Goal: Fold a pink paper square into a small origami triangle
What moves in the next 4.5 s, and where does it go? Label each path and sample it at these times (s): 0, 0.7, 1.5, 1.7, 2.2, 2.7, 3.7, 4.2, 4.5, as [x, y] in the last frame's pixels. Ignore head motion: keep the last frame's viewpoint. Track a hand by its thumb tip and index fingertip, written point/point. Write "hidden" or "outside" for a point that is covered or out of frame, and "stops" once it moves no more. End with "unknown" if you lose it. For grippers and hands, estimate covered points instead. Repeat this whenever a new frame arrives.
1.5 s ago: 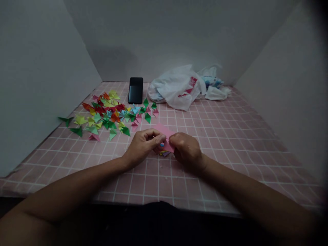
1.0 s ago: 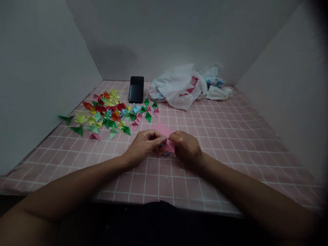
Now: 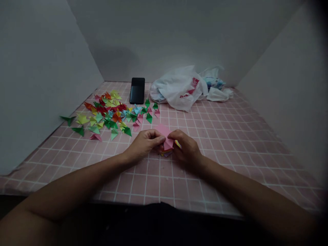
left hand: [168, 137]/[163, 142] [166, 135]/[161, 139] [166, 137]/[162, 135] [165, 135]/[164, 128] [169, 144]/[166, 144] [164, 136]/[160, 135] [166, 139]/[161, 138] [165, 139]/[161, 138] [165, 135]/[163, 138]
right hand: [171, 141]/[166, 142] [171, 139]/[170, 134] [174, 133]/[175, 130] [175, 135]/[173, 131] [169, 138]/[168, 130] [168, 139]/[167, 138] [170, 134]/[170, 141] stops

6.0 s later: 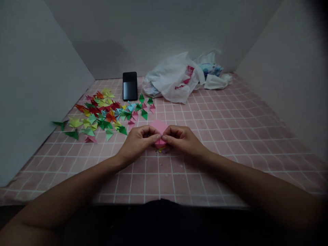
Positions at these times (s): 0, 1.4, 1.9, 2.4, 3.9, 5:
left hand: [162, 136]/[160, 138] [162, 135]/[160, 139] [164, 136]/[161, 137] [163, 135]/[161, 137] [162, 134]/[160, 137] [158, 131]/[156, 134]

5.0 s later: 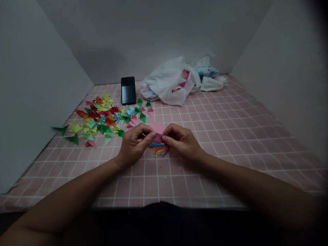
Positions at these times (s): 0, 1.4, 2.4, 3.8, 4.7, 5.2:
left hand: [155, 133]/[153, 137] [159, 137]/[155, 140] [164, 142]/[157, 147] [157, 132]/[152, 137] [159, 137]/[153, 141] [156, 132]/[155, 142]

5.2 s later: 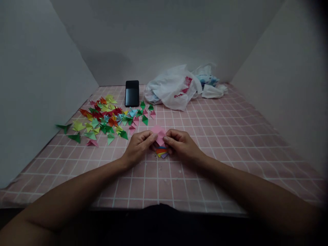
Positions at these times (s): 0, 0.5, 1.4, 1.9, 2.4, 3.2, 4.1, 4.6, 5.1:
left hand: [159, 135]/[157, 144] [161, 136]/[156, 142] [163, 138]/[157, 143] [162, 135]/[156, 142] [161, 139]/[160, 130] [160, 139]/[157, 131] [160, 139]/[157, 132] [159, 136]/[157, 134] [160, 137]/[159, 133]
right hand: [162, 137]/[168, 143] [164, 135]/[168, 145] [162, 137]/[166, 147] [163, 137]/[165, 140] [163, 139]/[167, 136] [164, 138]/[165, 134] [164, 138]/[163, 132] [163, 141]/[161, 135] [162, 138]/[161, 136]

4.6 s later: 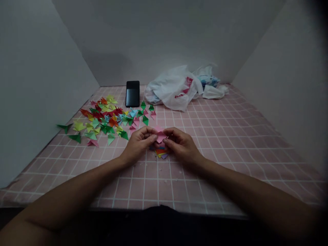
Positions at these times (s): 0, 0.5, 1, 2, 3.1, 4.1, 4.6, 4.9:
left hand: [160, 136]/[157, 135] [161, 137]/[159, 134] [162, 140]/[159, 137] [162, 141]/[160, 142] [162, 140]/[160, 140] [162, 139]/[157, 143] [162, 139]/[158, 143] [162, 139]/[159, 141]
right hand: [163, 141]/[162, 135] [163, 138]/[161, 137] [161, 140]/[162, 138] [162, 140]/[165, 142] [161, 141]/[164, 143] [161, 141]/[165, 148] [165, 135]/[170, 142] [163, 138]/[167, 142]

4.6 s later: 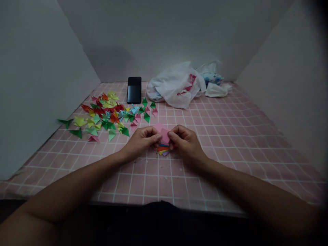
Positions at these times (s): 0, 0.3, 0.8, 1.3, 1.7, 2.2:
left hand: [163, 136]/[159, 140] [164, 136]/[161, 138] [165, 139]/[161, 144] [166, 146]/[162, 150] [163, 137]/[158, 144] [165, 140]/[159, 145]
right hand: [167, 132]/[171, 139] [164, 135]/[169, 139] [164, 135]/[169, 142] [164, 137]/[170, 147] [163, 135]/[170, 146] [163, 137]/[170, 149]

